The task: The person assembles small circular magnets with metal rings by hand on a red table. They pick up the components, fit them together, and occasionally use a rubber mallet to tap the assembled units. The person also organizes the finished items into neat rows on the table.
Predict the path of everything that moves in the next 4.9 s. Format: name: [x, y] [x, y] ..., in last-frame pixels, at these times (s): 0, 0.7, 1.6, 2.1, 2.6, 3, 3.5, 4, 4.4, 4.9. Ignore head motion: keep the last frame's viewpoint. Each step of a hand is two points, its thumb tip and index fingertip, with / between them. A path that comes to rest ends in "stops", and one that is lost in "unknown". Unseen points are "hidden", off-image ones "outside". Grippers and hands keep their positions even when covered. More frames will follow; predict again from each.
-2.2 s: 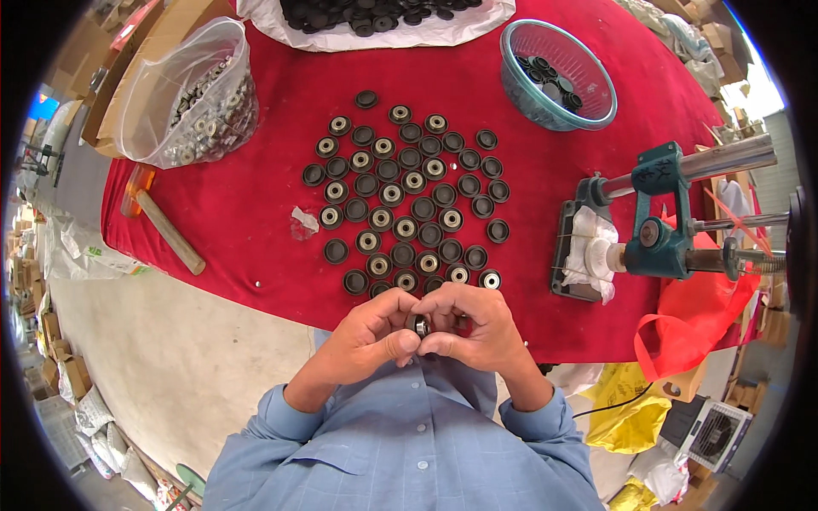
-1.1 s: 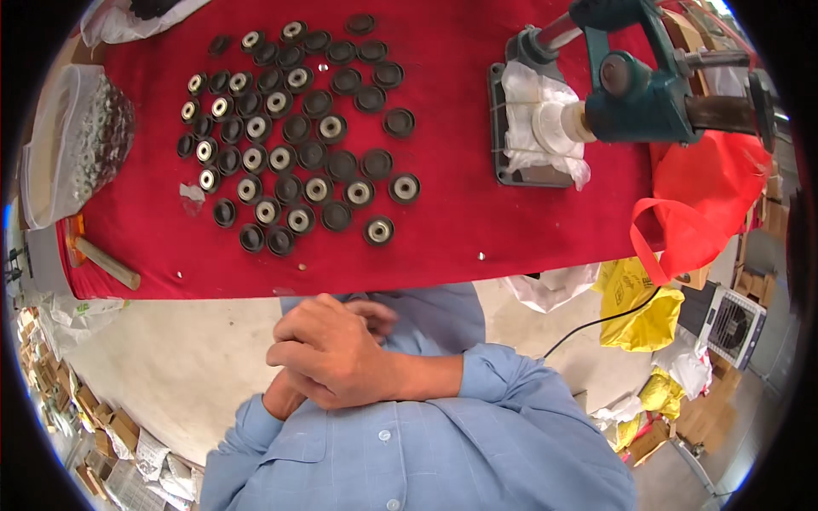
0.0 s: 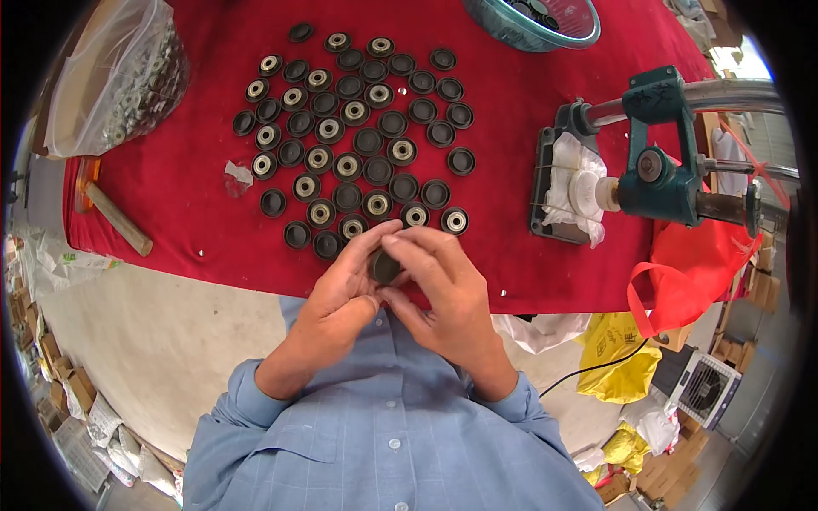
black round plastic cap: [385, 266] [404, 254] [388, 292] [394, 289] [404, 277] [403, 260] [405, 263] hidden hidden hidden
small silver metal ring: hidden [397, 259] hidden hidden [397, 277] [408, 261] [411, 264] hidden hidden hidden
left hand: [375, 300]/[394, 217] [391, 265]/[401, 234] [382, 295]/[412, 261] [385, 290]/[415, 258] [386, 288]/[415, 247] [407, 294]/[405, 225] [403, 289]/[406, 235] [363, 257]/[385, 245] [355, 356]/[375, 345] [364, 288]/[370, 262]
right hand: [389, 288]/[393, 238] [403, 281]/[397, 229] [395, 310]/[387, 270] [400, 306]/[392, 269] [404, 297]/[401, 258] [407, 284]/[411, 236] [408, 279]/[414, 246] [367, 281]/[363, 264] [538, 262]/[530, 248] [554, 298]/[544, 285]

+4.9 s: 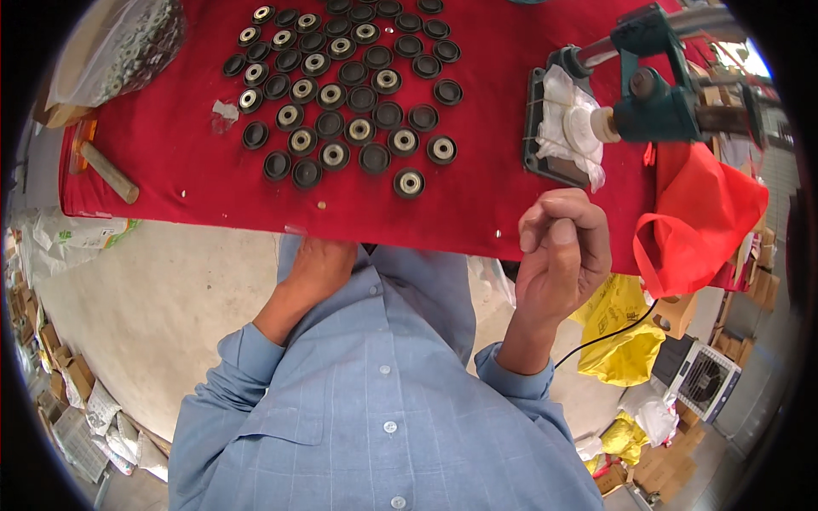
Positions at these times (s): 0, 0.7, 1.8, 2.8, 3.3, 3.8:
left hand: [351, 241]/[357, 213] [327, 259]/[340, 231] [354, 299]/[364, 282] [396, 224]/[407, 205] [429, 244]/[441, 221] [445, 192]/[450, 164]
right hand: [553, 221]/[539, 205] [434, 263]/[430, 247] [371, 225]/[368, 207] [574, 228]/[573, 217] [582, 216]/[585, 213] [581, 215]/[575, 209]

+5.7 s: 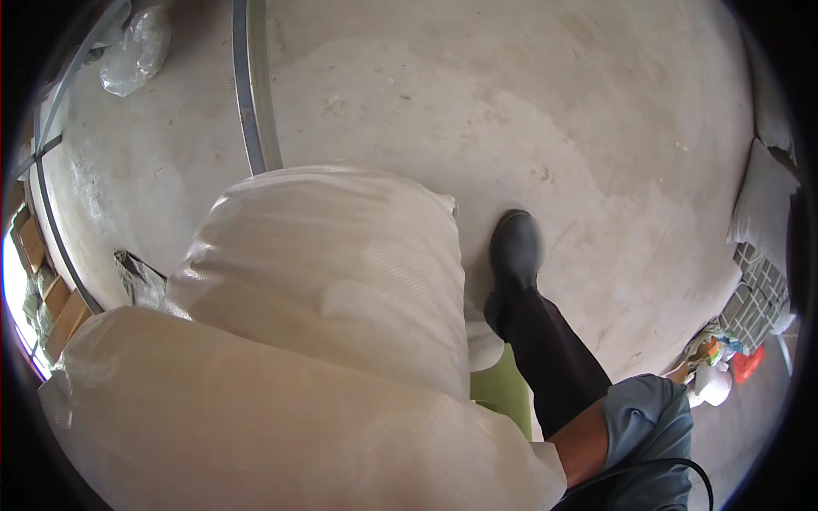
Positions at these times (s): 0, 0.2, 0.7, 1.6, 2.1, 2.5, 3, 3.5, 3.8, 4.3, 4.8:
white woven sack of black parts: [307, 351] [313, 348] [315, 339] [319, 352] [320, 395] [371, 453] hidden hidden hidden hidden hidden
left hand: [264, 246]/[259, 247] [265, 242]/[260, 242] [268, 239]/[264, 239] [270, 270]/[268, 268] [281, 363]/[277, 356] [360, 435]/[364, 421] outside outside outside stops
right hand: [426, 452]/[424, 441] [422, 449]/[420, 438] [422, 450]/[421, 442] [398, 462]/[397, 458] [335, 435]/[331, 432] [387, 447]/[371, 429] unknown

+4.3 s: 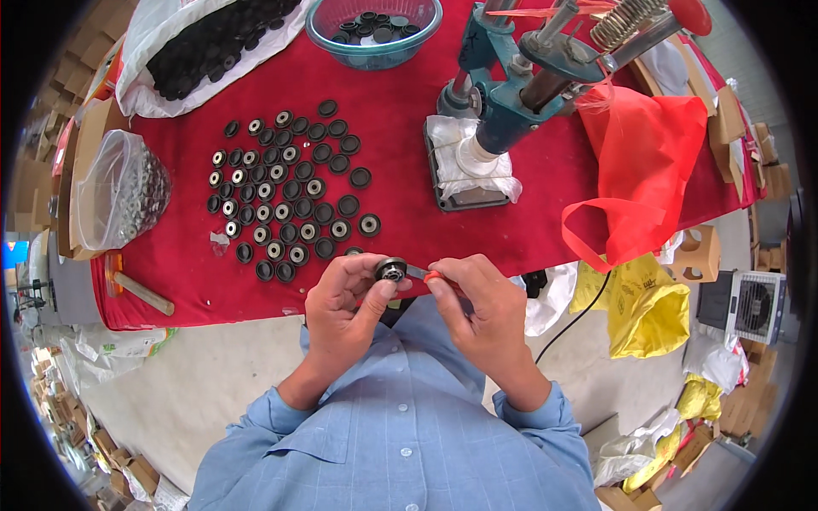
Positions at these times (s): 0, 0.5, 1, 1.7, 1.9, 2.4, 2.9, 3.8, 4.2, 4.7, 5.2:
orange utility knife: [437, 280] [433, 267] [415, 270] [405, 267] [404, 265] hidden hidden [421, 317] [409, 305] [395, 290] [395, 260]
left hand: [390, 283]/[386, 259] [396, 277]/[392, 255] [375, 259]/[388, 265] [383, 268]/[388, 268] [381, 264]/[388, 265] [386, 259]/[397, 275] [389, 271]/[391, 280] [390, 278]/[393, 285] [375, 270]/[388, 280] [371, 263]/[383, 279] [359, 248]/[381, 266]
right hand: [431, 285]/[435, 270] [427, 276]/[433, 263] [411, 276]/[415, 267] [406, 267]/[403, 277] [407, 263]/[403, 278] [396, 265]/[408, 287] [399, 268]/[400, 299] [403, 270]/[401, 305] [399, 266]/[399, 293] [395, 262]/[392, 297] [397, 260]/[400, 281]

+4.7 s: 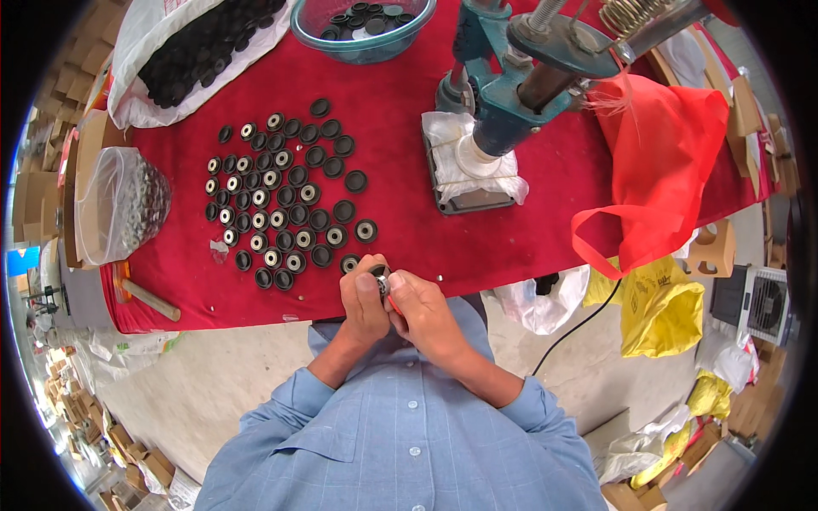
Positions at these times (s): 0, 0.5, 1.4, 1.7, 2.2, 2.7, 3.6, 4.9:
black round plastic cap: [380, 275] [379, 267] [368, 271] [382, 287] [386, 286] [367, 310] [350, 300] [349, 297]
small silver metal ring: [382, 284] [379, 273] [356, 266] [369, 283] [393, 276] [391, 296] [377, 284] [377, 279]
orange utility knife: [392, 301] [392, 270] [562, 126] stops
left hand: [367, 272]/[383, 286] [355, 257]/[380, 273] [355, 251]/[365, 292] [362, 260]/[387, 284] [368, 280]/[389, 270] [391, 309]/[386, 286] [379, 297]/[366, 280] [379, 292]/[364, 276]
right hand: [393, 271]/[391, 306] [396, 269]/[400, 289] [516, 197]/[510, 177] [385, 297]/[370, 273] [396, 281]/[392, 274] [396, 295]/[399, 271] [401, 305]/[394, 261] [399, 300]/[393, 255]

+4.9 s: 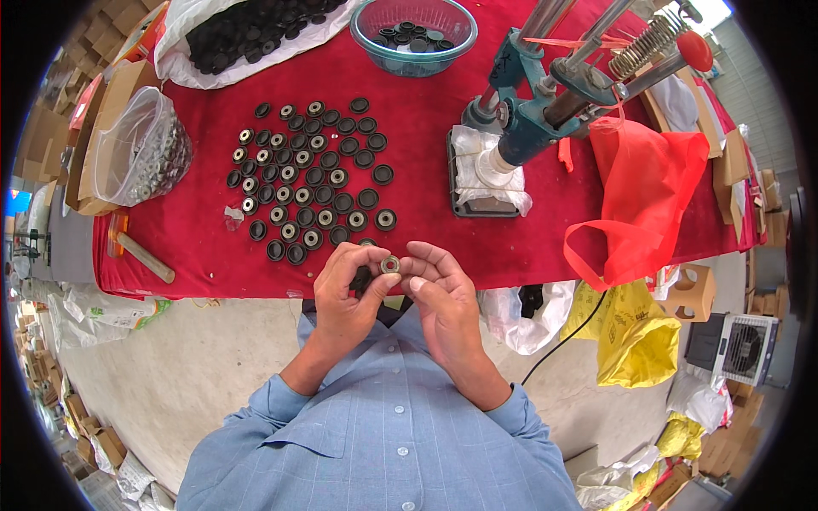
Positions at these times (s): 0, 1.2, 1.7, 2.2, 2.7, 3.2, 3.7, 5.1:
black round plastic cap: [362, 277] [382, 272] [386, 279] [406, 272] [407, 283] [408, 221] [411, 204] hidden
small silver metal ring: [390, 264] [385, 279] [387, 285] [404, 276] [406, 285] [410, 223] [412, 204] hidden
orange mallet with wooden handle: [135, 249] [135, 249] [135, 249] [135, 249] [135, 249] [135, 249] [135, 249] [368, 188]
left hand: [393, 275]/[383, 255] [387, 300]/[399, 235] [383, 300]/[389, 224] [394, 288]/[397, 258] [396, 290]/[397, 281] [316, 252]/[319, 246] [233, 253]/[233, 246] [393, 319]/[372, 285]
right hand: [411, 283]/[409, 245] [389, 285]/[393, 272] [392, 289]/[397, 260] [405, 283]/[412, 265] [405, 289]/[409, 276] [405, 223]/[408, 211] [432, 207]/[427, 196] [353, 269]/[376, 187]

